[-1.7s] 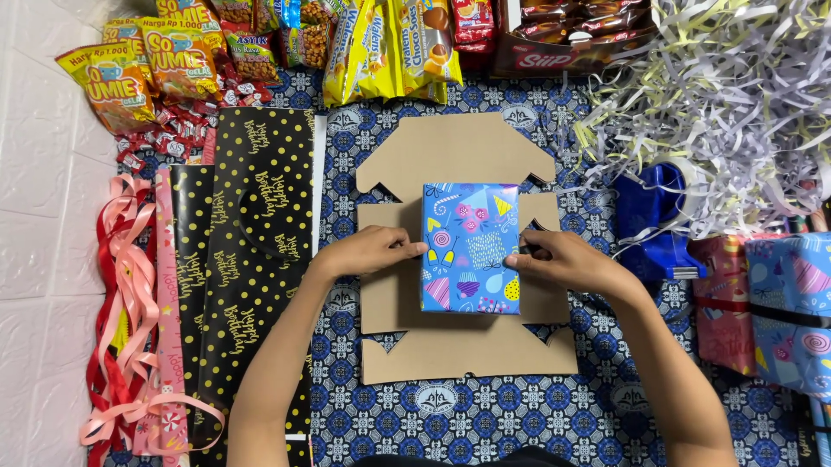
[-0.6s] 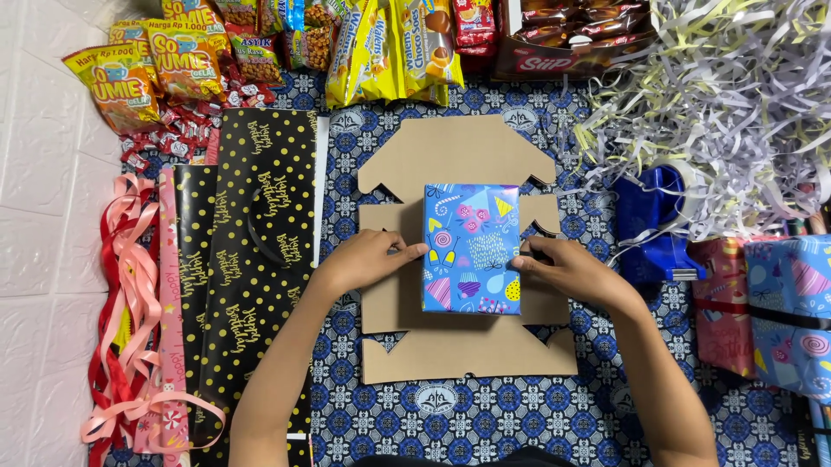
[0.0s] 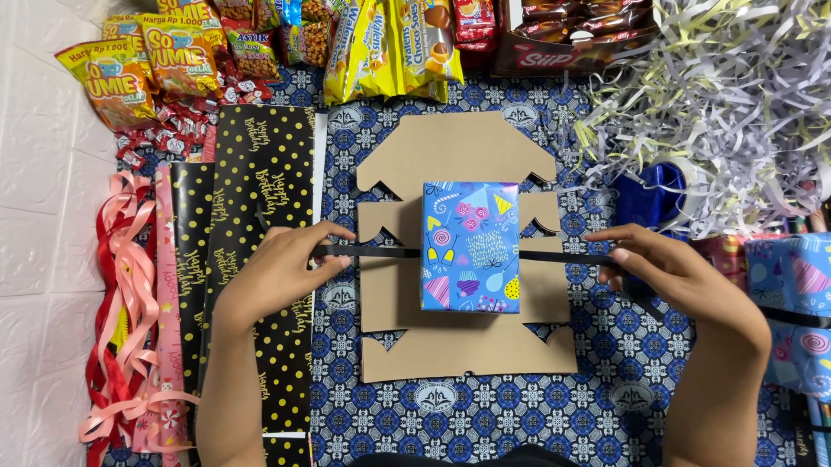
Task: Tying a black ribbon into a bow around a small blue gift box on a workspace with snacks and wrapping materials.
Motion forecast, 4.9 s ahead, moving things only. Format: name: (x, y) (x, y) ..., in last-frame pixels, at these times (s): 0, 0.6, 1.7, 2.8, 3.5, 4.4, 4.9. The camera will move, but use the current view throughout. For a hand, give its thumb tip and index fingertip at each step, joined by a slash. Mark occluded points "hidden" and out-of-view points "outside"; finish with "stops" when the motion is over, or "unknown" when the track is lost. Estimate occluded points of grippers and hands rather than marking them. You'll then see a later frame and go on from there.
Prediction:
black ribbon: (405, 253) (406, 249) (487, 242) (479, 243) (478, 235) (485, 238) (483, 240)
left hand: (350, 260)/(354, 241) (324, 232)/(340, 196) (490, 264)/(499, 241) (493, 257)/(488, 272) (467, 235)/(475, 239) (471, 224)/(489, 223) (476, 227)/(491, 228)
right hand: (616, 255)/(583, 240) (655, 245)/(650, 229) (512, 238)/(499, 224) (501, 234)/(486, 217) (508, 234)/(493, 202) (503, 261)/(500, 259) (490, 253)/(493, 229)

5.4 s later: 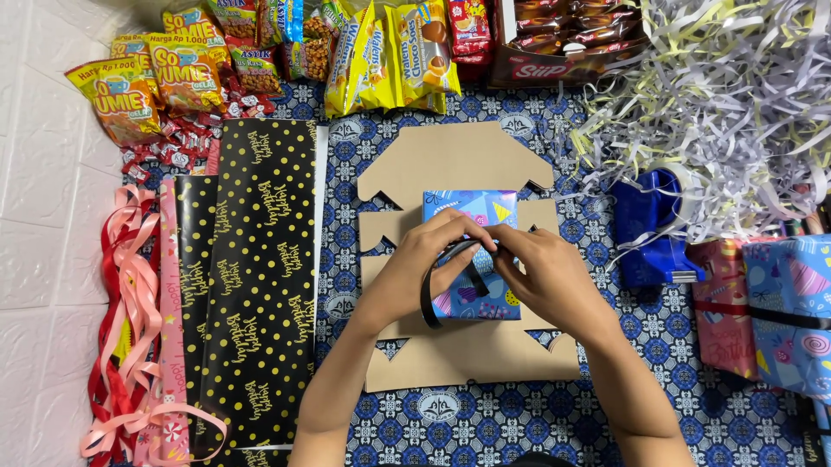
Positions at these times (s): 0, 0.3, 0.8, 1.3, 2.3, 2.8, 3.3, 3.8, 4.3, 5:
black ribbon: (478, 253) (477, 250) (489, 233) (475, 247) (468, 251) (469, 248) (470, 253) (471, 253) (473, 250) (475, 247)
left hand: (477, 242)/(493, 241) (475, 243)/(491, 242) (461, 237)/(477, 240) (423, 240)/(436, 261) (393, 233)/(389, 261) (392, 232)/(394, 254) (393, 224)/(395, 205) (436, 267)/(436, 245) (433, 250)/(438, 244) (441, 248)/(444, 245)
right hand: (498, 255)/(485, 248) (504, 250)/(486, 243) (530, 236)/(517, 211) (567, 242)/(559, 231) (564, 243)/(558, 253) (565, 245)/(558, 249) (541, 246)/(530, 228) (516, 260)/(506, 243) (512, 257)/(511, 248) (510, 249)/(503, 242)

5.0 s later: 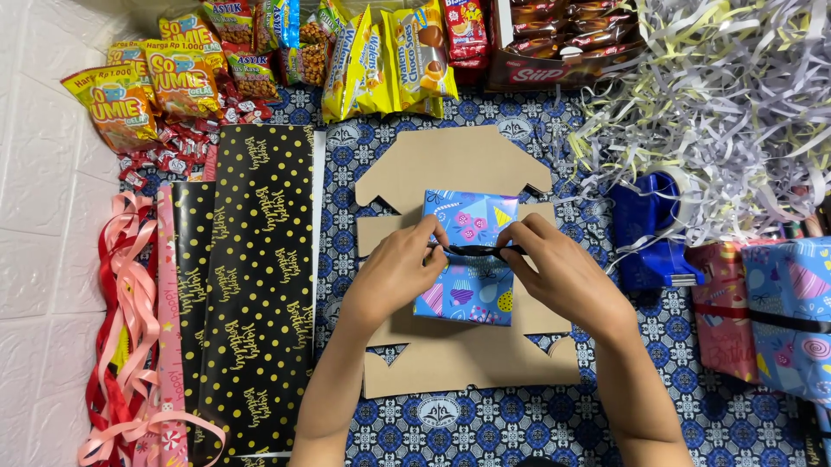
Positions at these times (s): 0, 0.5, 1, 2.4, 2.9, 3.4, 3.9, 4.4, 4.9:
right hand: (508, 253)/(501, 246) (503, 255)/(501, 249) (499, 255)/(497, 254) (493, 257)/(489, 256) (491, 257)/(489, 252) (492, 257)/(492, 253) (492, 260)/(493, 255) (485, 260)/(491, 256) (483, 257)/(490, 252)

